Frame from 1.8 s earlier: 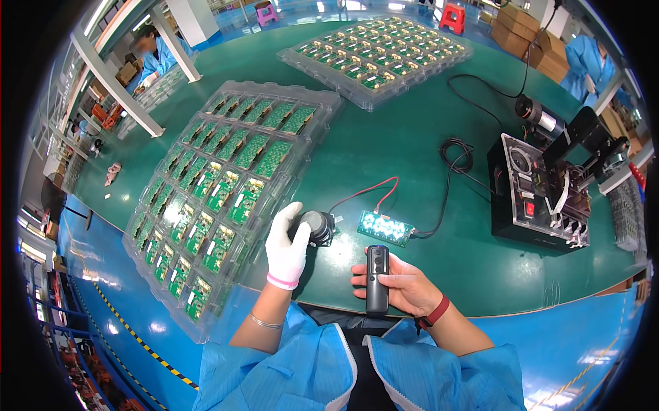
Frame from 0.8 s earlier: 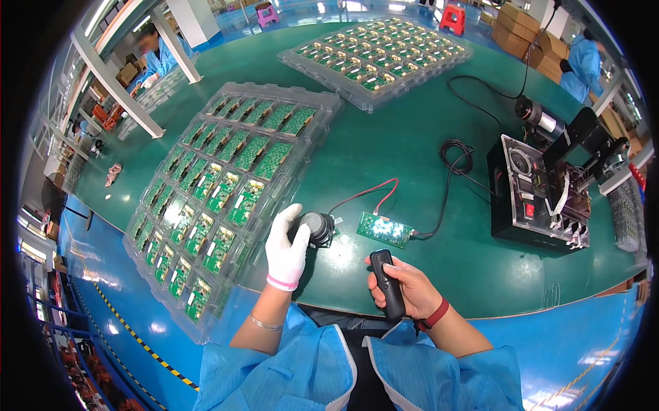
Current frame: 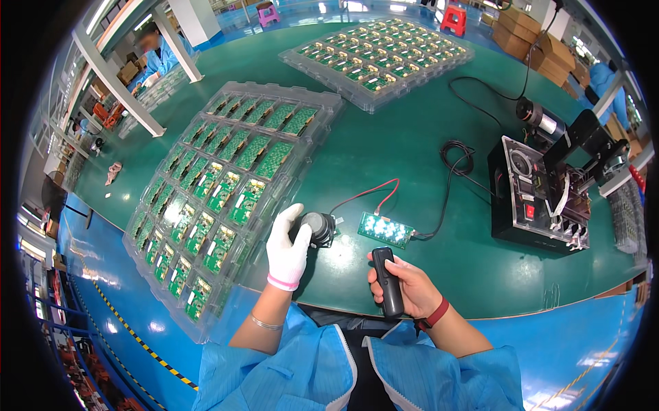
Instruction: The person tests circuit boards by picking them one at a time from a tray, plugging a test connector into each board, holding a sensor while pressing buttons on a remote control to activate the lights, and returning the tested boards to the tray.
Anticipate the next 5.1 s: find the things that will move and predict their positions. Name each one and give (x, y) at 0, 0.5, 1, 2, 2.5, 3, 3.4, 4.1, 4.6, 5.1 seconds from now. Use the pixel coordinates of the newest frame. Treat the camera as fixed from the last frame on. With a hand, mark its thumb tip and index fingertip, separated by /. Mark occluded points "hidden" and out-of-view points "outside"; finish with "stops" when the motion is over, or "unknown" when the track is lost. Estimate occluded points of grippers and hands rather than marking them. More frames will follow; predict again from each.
black remote control: (388, 282) (377, 279) (375, 280) (376, 280) (382, 280) (402, 282) (405, 279) (401, 280) (400, 281) (394, 286)
green circuit board: (193, 173) (193, 173) (193, 173) (193, 173) (193, 173) (193, 173) (193, 173) (200, 171) (225, 171) (350, 270)
left hand: (306, 228)/(298, 208) (305, 227)/(298, 208) (305, 227)/(298, 207) (305, 228)/(298, 208) (306, 228)/(298, 207) (313, 227)/(302, 207) (298, 235)/(290, 210) (200, 179)/(197, 172) (222, 187)/(220, 168) (353, 301)/(364, 287)
right hand: (388, 259)/(370, 257) (382, 273)/(370, 250) (378, 278)/(367, 251) (378, 278)/(368, 250) (388, 268)/(371, 252) (407, 256)/(389, 264) (410, 252)/(392, 261) (406, 253)/(388, 261) (403, 254)/(384, 263) (399, 259)/(378, 266)

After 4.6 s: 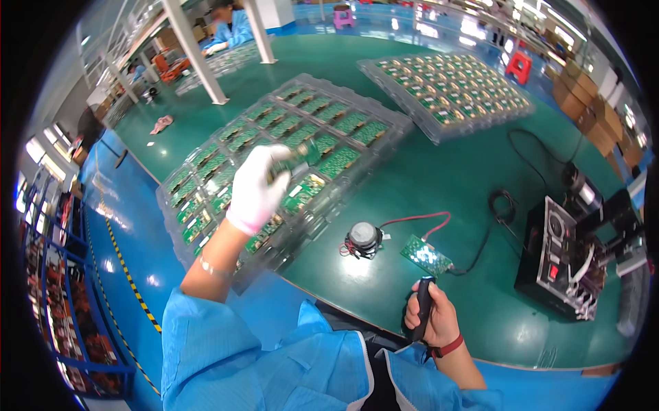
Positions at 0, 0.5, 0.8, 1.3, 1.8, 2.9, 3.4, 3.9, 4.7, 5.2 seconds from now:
green circuit board: (292, 160) (382, 286) (387, 274) (389, 284) stops
left hand: (284, 174)/(289, 156) (375, 315)/(390, 305) (392, 316)/(400, 292) (376, 262)/(383, 251) (340, 226)/(341, 210) (345, 231)/(346, 214) (343, 232)/(344, 214) unknown

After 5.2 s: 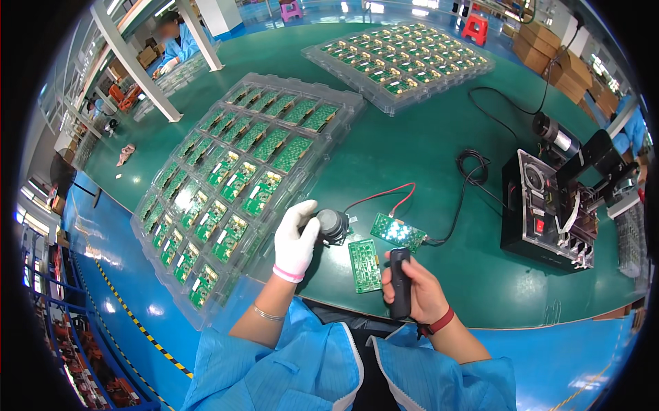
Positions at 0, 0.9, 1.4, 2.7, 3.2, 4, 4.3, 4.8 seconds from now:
black remote control: (401, 283) (410, 281) (536, 239) (432, 249) (449, 244) (441, 248) (450, 240) (445, 238)
green circuit board: (397, 232) (397, 232) (397, 232) (382, 228) (409, 254) (403, 266) (331, 218) (183, 197)
black test cable with connector: (460, 207) (460, 207) (460, 207) (446, 211) (444, 211) (443, 213) (449, 210) (445, 207)
left hand: (316, 220)/(312, 202) (339, 236)/(335, 207) (313, 227)/(308, 205) (364, 221)/(364, 199) (405, 250)/(417, 227) (404, 257)/(412, 236) (328, 223)/(334, 207) (176, 206)/(176, 200)
right hand: (406, 261)/(387, 254) (422, 255)/(401, 253) (520, 239)/(543, 224) (414, 255)/(418, 248) (429, 246)/(430, 241) (424, 251)/(425, 249) (431, 244)/(431, 242) (426, 240)/(426, 238)

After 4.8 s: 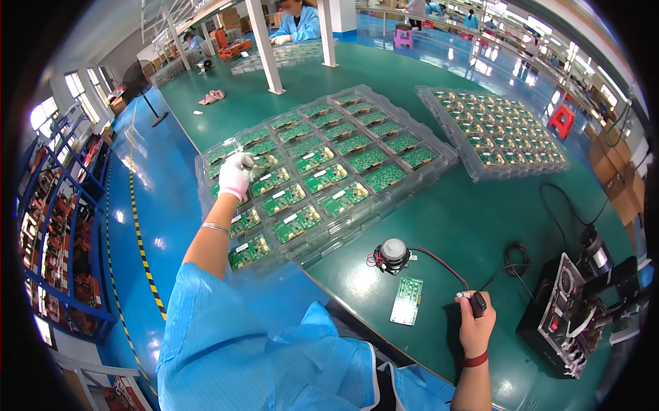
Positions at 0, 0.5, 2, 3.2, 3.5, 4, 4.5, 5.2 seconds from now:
black remote control: (478, 304) (477, 304) (465, 305) (461, 306) (461, 307) (456, 301) (545, 333) (413, 336)
green circuit board: (259, 163) (272, 160) stops
green circuit board: (407, 301) (407, 301) (436, 292) (441, 274) (442, 279) (444, 285) stops
left hand: (248, 168)/(251, 163) (310, 197)/(313, 193) (426, 292)/(431, 287) (432, 279)/(438, 263) (431, 284)/(438, 263) (416, 306)/(420, 310) (391, 246)/(398, 231) (399, 258)/(406, 238)
right hand: (461, 300)/(463, 297) (462, 299)/(463, 295) (455, 301)/(459, 298) (446, 305)/(451, 305) (447, 306)/(451, 308) (456, 304)/(459, 299) (534, 331)/(556, 320) (430, 316)/(415, 309)

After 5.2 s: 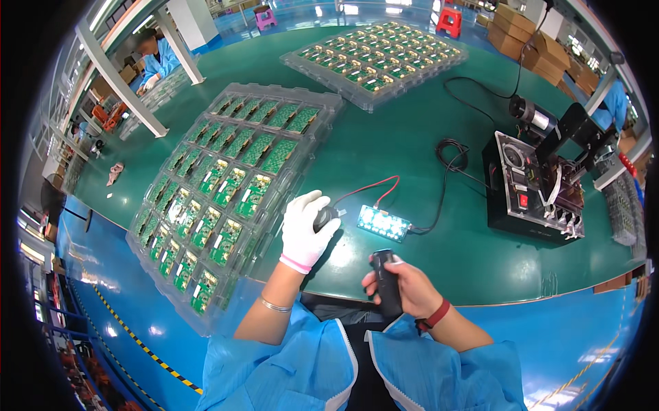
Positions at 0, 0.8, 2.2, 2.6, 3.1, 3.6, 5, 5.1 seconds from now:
black remote control: (387, 284) (385, 282) (372, 279) (373, 278) (373, 278) (372, 277) (385, 284) (384, 281)
left hand: (331, 221)/(325, 200) (327, 222)/(323, 201) (298, 224)/(300, 209) (290, 219)/(296, 206) (292, 218)/(296, 206) (295, 220)/(299, 208) stops
right hand: (390, 257)/(373, 258) (387, 264)/(368, 261) (374, 279)/(362, 252) (376, 278)/(364, 250) (375, 276)/(363, 249) (375, 276)/(364, 249) (386, 265)/(366, 259) (387, 260)/(367, 255)

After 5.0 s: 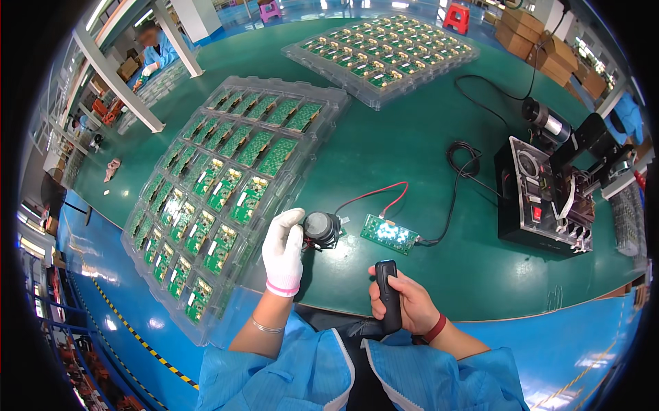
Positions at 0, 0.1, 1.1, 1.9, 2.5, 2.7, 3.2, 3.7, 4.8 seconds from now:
black remote control: (388, 296) (387, 293) (377, 287) stops
right hand: (391, 277)/(370, 269) (392, 272)/(370, 265) (379, 286)/(369, 255) (379, 286)/(368, 259) (379, 287)/(367, 259) (379, 288)/(367, 260) (380, 286)/(369, 257) (380, 289)/(369, 256) (389, 278)/(371, 252)

